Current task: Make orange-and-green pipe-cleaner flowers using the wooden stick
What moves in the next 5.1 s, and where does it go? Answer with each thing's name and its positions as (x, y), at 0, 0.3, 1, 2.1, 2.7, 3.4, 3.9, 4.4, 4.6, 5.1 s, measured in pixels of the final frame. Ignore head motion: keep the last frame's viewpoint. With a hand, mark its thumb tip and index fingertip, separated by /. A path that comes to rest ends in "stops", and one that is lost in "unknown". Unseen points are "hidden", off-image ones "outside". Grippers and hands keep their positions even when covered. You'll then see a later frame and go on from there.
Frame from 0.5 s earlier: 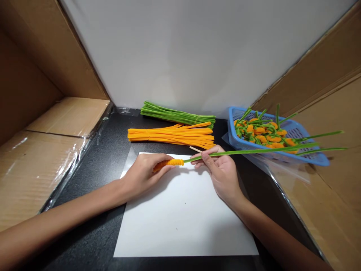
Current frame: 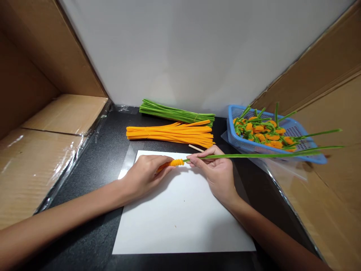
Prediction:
coiled orange pipe cleaner: (172, 163) (172, 163) (173, 160) (178, 157) (182, 152) (171, 161) (182, 154) (169, 149) (172, 155) (156, 158)
green pipe cleaner stem: (245, 156) (243, 153) (216, 152) (219, 150) (217, 147) (230, 170) (169, 143) (149, 134) (145, 132) (187, 152)
left hand: (173, 168)/(172, 168) (173, 166)/(173, 167) (174, 164)/(173, 165) (171, 166)/(171, 149) (162, 156)/(162, 153) (165, 157)/(149, 153) (169, 156)/(168, 147) (160, 140)/(158, 141) (153, 134)/(150, 137) (152, 130)/(148, 133)
right hand: (190, 158)/(199, 158) (187, 157)/(192, 158) (186, 156)/(188, 159) (197, 150)/(198, 154) (201, 148)/(200, 148) (168, 163)/(168, 162) (173, 155)/(176, 165) (171, 158)/(173, 161) (174, 168)/(173, 156) (197, 135)/(196, 138)

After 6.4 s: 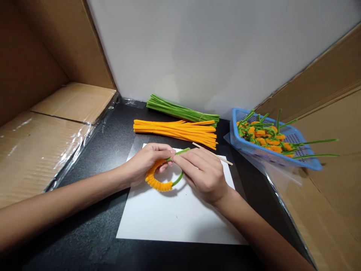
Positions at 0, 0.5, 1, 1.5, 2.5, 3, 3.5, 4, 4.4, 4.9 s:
coiled orange pipe cleaner: (151, 181) (169, 153) (166, 166) (171, 150) (174, 159) (171, 164) (167, 165) (171, 159) (175, 155) (180, 169)
green pipe cleaner stem: (178, 180) (190, 166) (185, 167) (181, 162) (190, 155) (184, 160) (179, 163) (189, 157) (189, 158) (168, 178)
left hand: (180, 153)/(173, 161) (177, 156)/(174, 143) (173, 152)/(173, 141) (174, 153)/(177, 145) (170, 151)/(176, 151) (171, 151)/(178, 151) (176, 152)/(177, 147) (171, 149)/(167, 155) (159, 142)/(160, 148) (174, 149)/(170, 153)
right hand: (179, 163)/(170, 159) (192, 150)/(183, 150) (186, 150)/(184, 144) (187, 150)/(181, 151) (200, 147)/(186, 147) (192, 148)/(182, 150) (185, 150)/(183, 145) (191, 148)/(184, 143) (201, 151)/(200, 155) (204, 167)/(202, 171)

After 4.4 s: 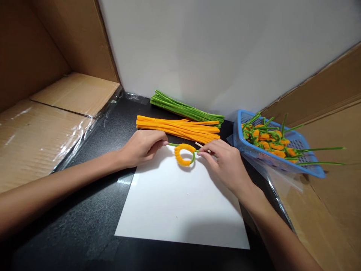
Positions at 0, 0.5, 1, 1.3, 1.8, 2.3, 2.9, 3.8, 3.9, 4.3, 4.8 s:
coiled orange pipe cleaner: (178, 154) (182, 168) (187, 175) (186, 174) (187, 173) (192, 167) (193, 182) (194, 180) (195, 180) (195, 171) (189, 179)
green pipe cleaner stem: (193, 158) (170, 177) (197, 177) (196, 173) (196, 175) (201, 168) (203, 185) (204, 188) (205, 189) (205, 179) (198, 189)
left hand: (163, 140)/(163, 146) (178, 148)/(173, 152) (181, 178)/(175, 176) (179, 176)/(175, 174) (167, 167)/(171, 172) (182, 171)/(181, 170) (185, 184)/(177, 185) (187, 190)/(184, 191) (186, 193)/(184, 193) (176, 167)/(181, 168) (193, 189)/(196, 180)
right hand: (205, 152)/(203, 155) (207, 168)/(204, 171) (198, 177)/(193, 173) (204, 176)/(197, 172) (207, 179)/(203, 186) (207, 175)/(197, 167) (193, 186)/(188, 181) (194, 183)/(188, 176) (195, 183)/(189, 175) (208, 183)/(202, 178) (200, 192)/(195, 188)

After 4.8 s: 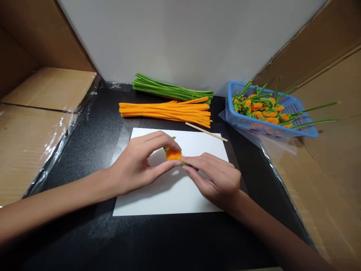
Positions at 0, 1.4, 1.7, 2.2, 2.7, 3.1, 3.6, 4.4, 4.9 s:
coiled orange pipe cleaner: (174, 155) (172, 152) (170, 153) (173, 153) (173, 160) (173, 165) (170, 176) (171, 160) (174, 163)
green pipe cleaner stem: (184, 163) (165, 158) (165, 157) (200, 173) (191, 174) (182, 168) (194, 175) (180, 170) (185, 166)
left hand: (178, 164)/(180, 155) (179, 154)/(172, 159) (177, 154)/(169, 160) (182, 163)/(185, 159) (174, 175)/(184, 171) (178, 172)/(180, 169) (188, 191)/(177, 177) (179, 158)/(180, 163) (181, 162)/(179, 168)
right hand: (187, 166)/(180, 163) (184, 164)/(181, 164) (180, 164)/(177, 166) (185, 153)/(182, 159) (170, 184)/(170, 160) (177, 173)/(170, 170) (179, 175)/(177, 181) (181, 169)/(178, 167) (186, 173)/(181, 177)

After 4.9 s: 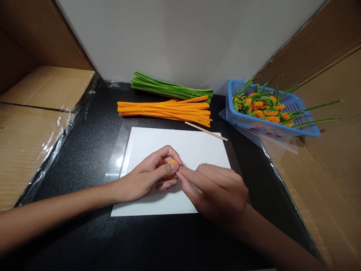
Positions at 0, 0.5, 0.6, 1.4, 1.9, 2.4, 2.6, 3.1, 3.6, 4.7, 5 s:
coiled orange pipe cleaner: (172, 163) (171, 154) (172, 155) (173, 156) (174, 157) (172, 157) (171, 157) (168, 140) (154, 133) (150, 145) (153, 140)
green pipe cleaner stem: (184, 166) (188, 163) (190, 165) (174, 162) (192, 161) (196, 167) (195, 167) (185, 163) (179, 144) (180, 150) (179, 143)
left hand: (179, 162)/(178, 168) (173, 158)/(180, 152) (173, 159)/(183, 151) (176, 154)/(180, 157) (175, 155)/(182, 149) (180, 165)/(180, 155) (177, 163)/(179, 155) (167, 151)/(174, 147) (157, 138)/(158, 139) (167, 148)/(163, 148) (167, 144)/(165, 142)
right hand: (184, 173)/(180, 177) (184, 163)/(176, 159) (183, 163)/(176, 162) (179, 166)/(175, 164) (184, 158)/(178, 157) (187, 160)/(177, 161) (184, 162)/(176, 163) (183, 156)/(174, 153) (185, 154)/(183, 143) (193, 155)/(189, 152) (196, 146)/(199, 132)

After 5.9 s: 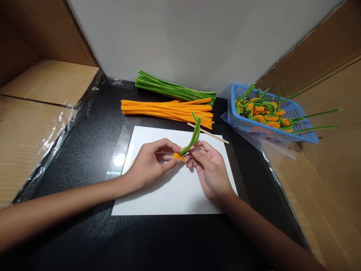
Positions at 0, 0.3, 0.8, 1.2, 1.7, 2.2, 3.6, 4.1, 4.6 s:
coiled orange pipe cleaner: (178, 157) (178, 154) (170, 155) (181, 148) (176, 149) (183, 160) (180, 170) (178, 170) (179, 165)
green pipe cleaner stem: (193, 139) (205, 144) (200, 169) (210, 151) (194, 166) (208, 185) (209, 197) (211, 190) (210, 167)
left hand: (185, 161)/(179, 153) (184, 157)/(180, 149) (175, 141)/(176, 145) (181, 150)/(182, 149) (179, 155)/(181, 142) (184, 166)/(180, 160) (180, 178)/(180, 174) (180, 176)/(179, 170) (179, 167)/(176, 161)
right hand: (190, 145)/(191, 146) (182, 154)/(183, 151) (176, 165)/(174, 163) (187, 153)/(187, 151) (195, 154)/(188, 141) (183, 164)/(183, 158) (180, 171)/(180, 164) (183, 168)/(183, 167) (180, 171)/(181, 163)

